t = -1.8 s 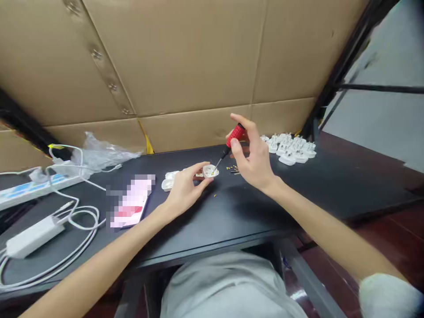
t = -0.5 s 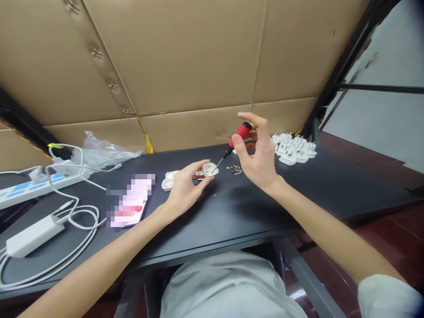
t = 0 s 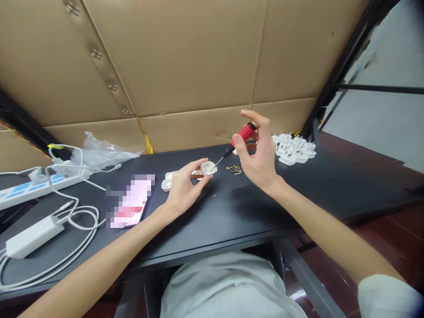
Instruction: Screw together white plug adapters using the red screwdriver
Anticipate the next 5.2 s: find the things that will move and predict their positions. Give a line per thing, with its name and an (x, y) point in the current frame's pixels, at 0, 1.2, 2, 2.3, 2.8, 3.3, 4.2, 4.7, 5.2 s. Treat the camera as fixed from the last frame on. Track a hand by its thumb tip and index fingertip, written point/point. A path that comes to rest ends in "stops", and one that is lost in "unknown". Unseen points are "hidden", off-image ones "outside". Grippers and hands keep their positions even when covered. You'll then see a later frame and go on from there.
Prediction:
left hand: (213, 174)/(210, 161) (212, 173)/(209, 160) (210, 172)/(206, 159) (210, 172)/(206, 157) stops
right hand: (237, 137)/(237, 115) (232, 137)/(234, 123) (235, 139)/(236, 122) (230, 142)/(235, 116) (226, 139)/(242, 132) (226, 140)/(238, 117) (230, 137)/(239, 124) (230, 138)/(243, 123) (227, 138)/(241, 123)

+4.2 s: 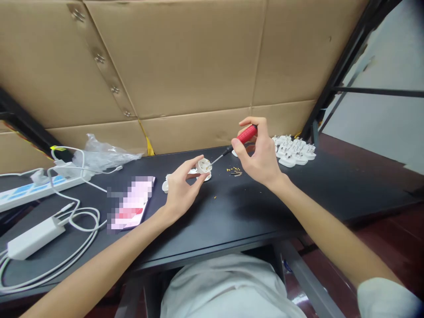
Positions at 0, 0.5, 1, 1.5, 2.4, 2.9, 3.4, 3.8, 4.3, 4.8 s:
right hand: (230, 140)/(239, 127) (230, 141)/(243, 126) (227, 142)/(241, 127) (227, 142)/(235, 119) (228, 141)/(244, 127) (232, 139)/(243, 109) (241, 141)/(242, 126) (231, 139)/(248, 107) (234, 142)/(240, 134) (227, 145)/(235, 132)

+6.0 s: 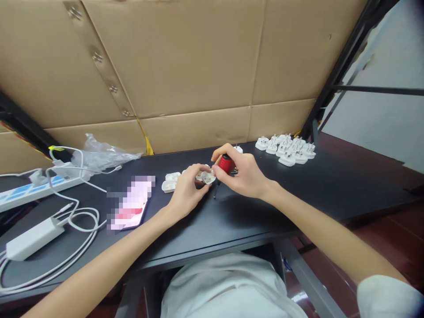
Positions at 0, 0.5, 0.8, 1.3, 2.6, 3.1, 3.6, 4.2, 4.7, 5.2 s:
red screwdriver: (225, 167) (238, 152) (237, 152) (238, 152) (243, 150) (243, 150) (244, 149) (244, 148) (242, 148) (247, 148)
left hand: (212, 183)/(212, 174) (211, 192)/(214, 181) (210, 191)/(212, 185) (216, 188)/(213, 184) (210, 173)/(210, 173) (214, 176)/(206, 171) (213, 176)/(206, 172) (212, 175)/(204, 172) (214, 181)/(209, 170) (210, 193)/(211, 186)
right hand: (213, 170)/(215, 164) (229, 146)/(234, 143) (228, 147)/(232, 144) (229, 145)/(234, 142) (236, 141)/(243, 138) (237, 141)/(244, 138) (237, 141)/(245, 137) (231, 141)/(244, 133) (233, 139)/(243, 140) (239, 136)/(249, 137)

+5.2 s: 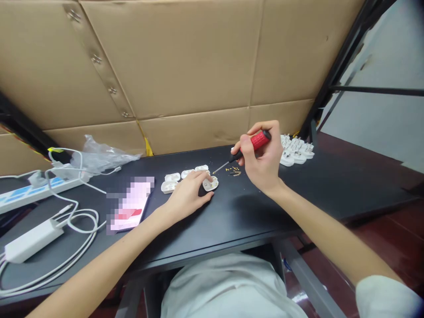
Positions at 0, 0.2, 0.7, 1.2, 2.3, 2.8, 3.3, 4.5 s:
red screwdriver: (248, 148) (250, 147) (243, 151) (241, 153) (233, 153) stops
white plug adapter: (210, 184) (210, 181) (212, 177) stops
left hand: (211, 193)/(212, 186) (207, 190)/(212, 181) (213, 185)/(210, 170) (216, 186)/(215, 168) (213, 184)/(212, 167) (214, 185)/(211, 169) (212, 184)/(208, 179) (212, 184)/(208, 179)
right hand: (240, 136)/(250, 136) (241, 135)/(252, 135) (233, 140)/(242, 138) (229, 144)/(238, 142) (241, 145)/(226, 135) (226, 152)/(235, 133) (230, 144)/(240, 131) (231, 147)/(239, 134)

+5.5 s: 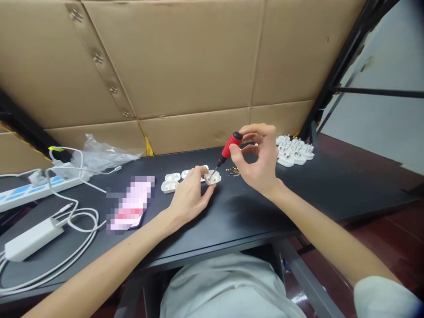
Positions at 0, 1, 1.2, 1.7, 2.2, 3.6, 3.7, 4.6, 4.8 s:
right hand: (230, 148)/(240, 136) (239, 146)/(236, 136) (227, 149)/(239, 139) (227, 150)/(238, 138) (230, 151)/(233, 138) (235, 150)/(232, 138) (235, 151)/(233, 137) (223, 157)/(237, 146) (234, 151)/(235, 141)

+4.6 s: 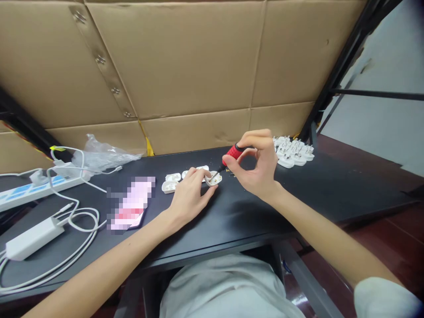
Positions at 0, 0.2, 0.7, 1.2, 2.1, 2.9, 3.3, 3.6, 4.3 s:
red screwdriver: (229, 159) (227, 155) (227, 154) (227, 157) (228, 153) (234, 151) stops
right hand: (223, 158)/(237, 147) (235, 153)/(236, 143) (230, 155)/(233, 144) (224, 155)/(234, 146) (223, 149)/(223, 153) (230, 143)/(231, 148) (224, 144)/(232, 150) stops

